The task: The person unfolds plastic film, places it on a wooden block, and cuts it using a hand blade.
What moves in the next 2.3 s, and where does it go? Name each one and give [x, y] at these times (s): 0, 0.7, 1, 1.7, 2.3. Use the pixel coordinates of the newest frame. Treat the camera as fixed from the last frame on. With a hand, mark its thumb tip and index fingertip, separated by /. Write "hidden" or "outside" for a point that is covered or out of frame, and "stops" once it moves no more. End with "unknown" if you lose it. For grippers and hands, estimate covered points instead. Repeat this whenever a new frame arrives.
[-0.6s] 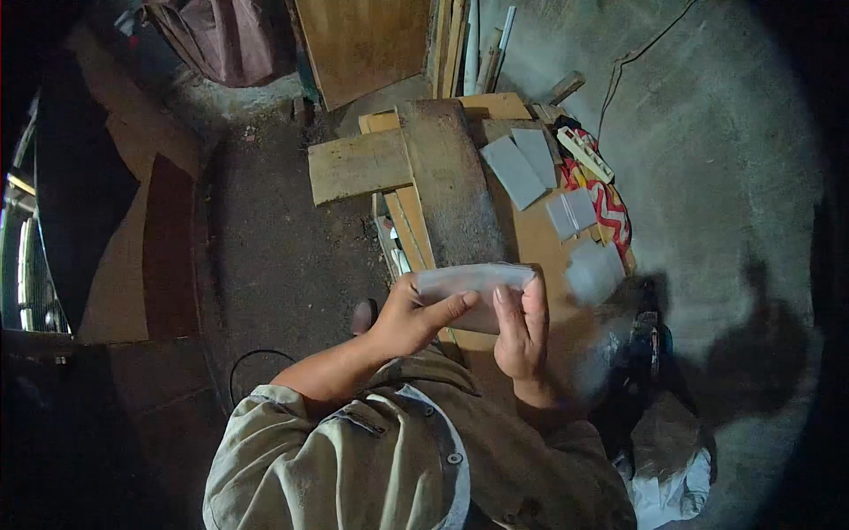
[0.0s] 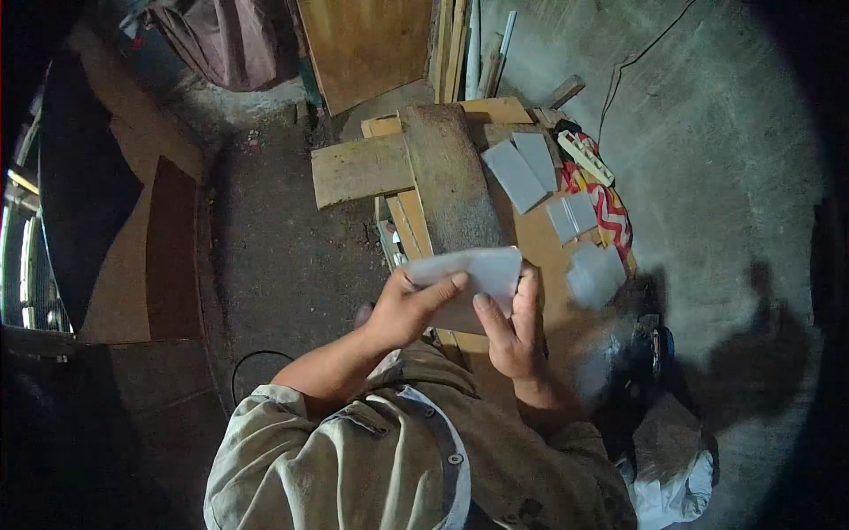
folded translucent plastic film: [470, 282] [429, 240] [424, 248] [457, 293] [475, 292]
left hand: [462, 282]/[470, 279] [401, 215]/[405, 206] [396, 223]/[398, 212] [449, 283]/[457, 277] [472, 280]/[473, 285]
right hand: [488, 294]/[503, 263] [474, 319]/[492, 296] [468, 318]/[470, 308] [482, 284]/[477, 274] [502, 265]/[501, 269]

